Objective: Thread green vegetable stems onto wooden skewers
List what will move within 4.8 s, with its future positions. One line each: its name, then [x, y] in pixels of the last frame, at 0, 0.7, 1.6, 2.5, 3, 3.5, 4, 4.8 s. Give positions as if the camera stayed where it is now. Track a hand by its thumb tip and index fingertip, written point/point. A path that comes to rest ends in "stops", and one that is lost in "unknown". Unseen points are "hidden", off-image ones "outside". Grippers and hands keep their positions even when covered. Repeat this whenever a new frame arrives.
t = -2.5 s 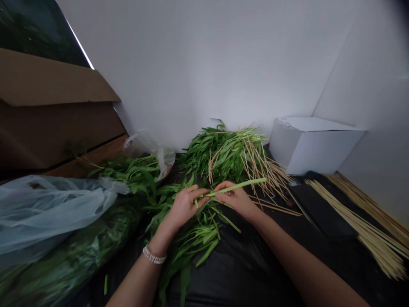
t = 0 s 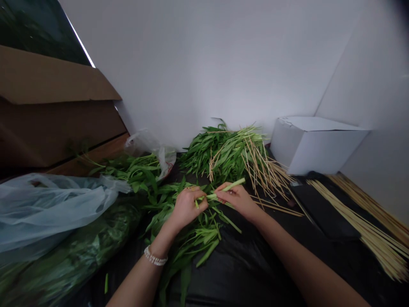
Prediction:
bunch of short green stem pieces: [197, 202] [191, 187] [203, 202] [206, 210] [196, 198] [158, 173] hidden hidden
left hand: [204, 199]/[208, 202] [199, 187]/[199, 186] [215, 200]/[217, 201] [210, 204]/[210, 204] [206, 193]/[209, 199] [151, 160]/[158, 163] [215, 229]/[207, 201] [200, 204]/[199, 200]
right hand: [216, 193]/[215, 194] [217, 192]/[218, 194] [214, 195]/[217, 196] [216, 201]/[216, 203] [215, 197]/[211, 201] [222, 190]/[217, 189] [220, 193]/[215, 190] [210, 205]/[205, 185]

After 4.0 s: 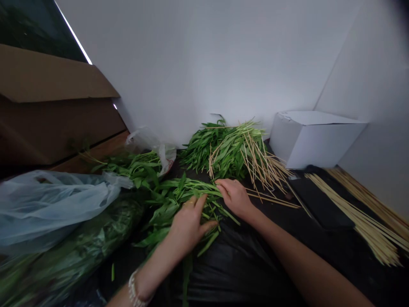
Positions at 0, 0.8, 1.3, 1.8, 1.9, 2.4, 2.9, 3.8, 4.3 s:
thin leafy green stem: hidden hidden hidden [208, 178] [208, 164] [199, 175] [205, 180] [203, 183] [205, 184]
left hand: [214, 221]/[207, 195] [199, 197]/[199, 194] unknown
right hand: [219, 187]/[214, 185] [209, 198]/[205, 180] [224, 191]/[225, 193] [228, 182]/[227, 183] [233, 175]/[231, 174] [224, 183]/[224, 185] [221, 185]/[221, 186] [215, 189]/[217, 194] [218, 190]/[218, 192]

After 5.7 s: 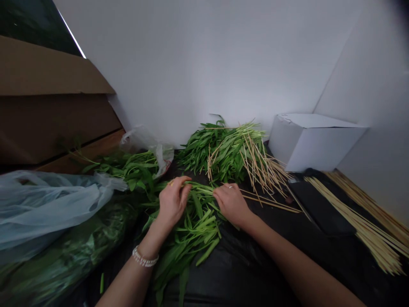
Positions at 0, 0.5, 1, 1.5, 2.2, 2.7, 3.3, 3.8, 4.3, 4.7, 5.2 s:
bunch of short green stem pieces: [179, 185] [195, 196] [183, 189] [171, 182] [177, 187] [182, 192] [158, 182] [159, 184] [188, 194] [180, 188] [160, 180]
bare green stem piece: hidden hidden [222, 269] [212, 281] stops
slender green stem: hidden hidden hidden hidden [206, 183] [204, 187] [208, 183] [213, 173] hidden hidden hidden
green stem with a leaf: hidden hidden hidden hidden hidden hidden hidden hidden hidden [203, 185] [207, 173]
left hand: [189, 185]/[190, 179] [205, 202]/[206, 201] [181, 177]/[186, 179] [181, 177]/[181, 180] [191, 185]/[192, 180] [190, 190]/[193, 189] [167, 179]/[171, 180] [167, 178]/[173, 179] [199, 194]/[203, 185] [189, 188]/[190, 183] [165, 177]/[171, 178]
right hand: [215, 194]/[215, 198] [211, 200]/[213, 205] [210, 210]/[208, 223] [223, 197]/[223, 197] [224, 188]/[219, 186] [220, 191]/[216, 186] [223, 186]/[220, 185] [226, 183]/[224, 183] [217, 194]/[212, 191] [220, 187]/[218, 181] [224, 184]/[223, 186]

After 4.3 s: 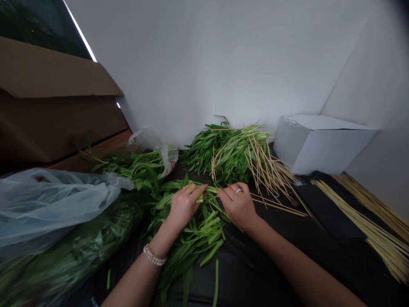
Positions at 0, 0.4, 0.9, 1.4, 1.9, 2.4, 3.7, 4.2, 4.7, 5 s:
bunch of short green stem pieces: [193, 194] [185, 188] [165, 180] [181, 186] [168, 184] [194, 194] [188, 190] [196, 195] [171, 180] [168, 178]
green stem with a leaf: hidden [208, 185] [211, 174] [214, 175] [208, 185] hidden [209, 195] hidden hidden hidden
left hand: [204, 194]/[207, 186] [193, 188]/[195, 183] [170, 176]/[176, 178] [188, 183]/[192, 182] [179, 179]/[182, 178] [203, 197]/[210, 189] [201, 187]/[204, 186] [211, 197]/[212, 195] [180, 175]/[182, 178] [176, 172]/[180, 174]
right hand: [221, 195]/[216, 192] [225, 188]/[222, 182] [228, 185]/[227, 187] [227, 186]/[225, 187] [223, 191]/[220, 188] [219, 197]/[215, 194] [217, 193]/[213, 198] [216, 200]/[215, 204] [223, 186]/[218, 189] [224, 195]/[223, 198]

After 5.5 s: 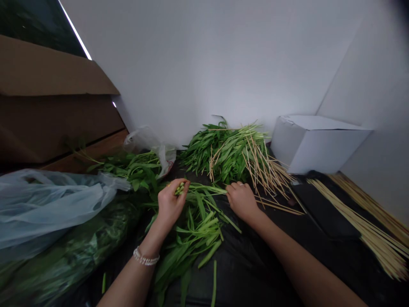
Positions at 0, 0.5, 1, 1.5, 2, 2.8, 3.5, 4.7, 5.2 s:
bunch of short green stem pieces: [180, 188] [182, 190] [197, 200] [198, 201] [198, 201] [200, 202] [181, 187] [189, 197] [174, 182]
long leafy water spinach stalk: hidden [214, 161] [206, 165] [203, 163] [199, 177] [199, 181] [213, 172] [198, 182] [199, 166]
left hand: [188, 184]/[189, 184] [190, 186]/[192, 185] [207, 199]/[213, 186] [206, 199]/[212, 187] [204, 197]/[208, 191] [206, 201]/[208, 200] [188, 183]/[189, 186] [196, 191]/[198, 189] [181, 179]/[182, 182]
right hand: [229, 193]/[228, 193] [236, 179]/[235, 177] [229, 183]/[226, 180] [223, 184]/[223, 184] [211, 199]/[211, 197] [212, 201]/[210, 200] [221, 186]/[217, 189] [210, 197]/[206, 205] [219, 191]/[216, 192]

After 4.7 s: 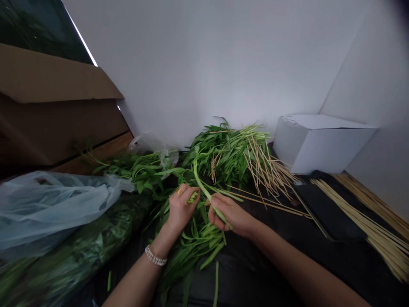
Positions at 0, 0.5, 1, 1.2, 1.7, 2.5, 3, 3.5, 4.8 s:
bunch of short green stem pieces: [191, 197] [177, 183] [179, 187] [175, 185] [189, 192] [171, 184] [175, 186] [181, 186] [167, 184]
long leafy water spinach stalk: [199, 182] [201, 167] [193, 175] [191, 187] [205, 202] [255, 169] [241, 172] [234, 175] [232, 174]
left hand: [198, 192]/[199, 190] [183, 180]/[184, 182] [191, 183]/[188, 184] [187, 180]/[188, 182] [203, 188]/[200, 197] [183, 180]/[180, 179] [190, 182]/[190, 182] [195, 184]/[193, 186] [179, 182]/[179, 186]
right hand: [211, 198]/[208, 205] [221, 191]/[218, 192] [218, 195]/[215, 193] [211, 203]/[207, 203] [213, 209]/[198, 196] [251, 166]/[250, 163] [245, 170]/[239, 169] [242, 172]/[235, 173] [241, 171]/[233, 171]

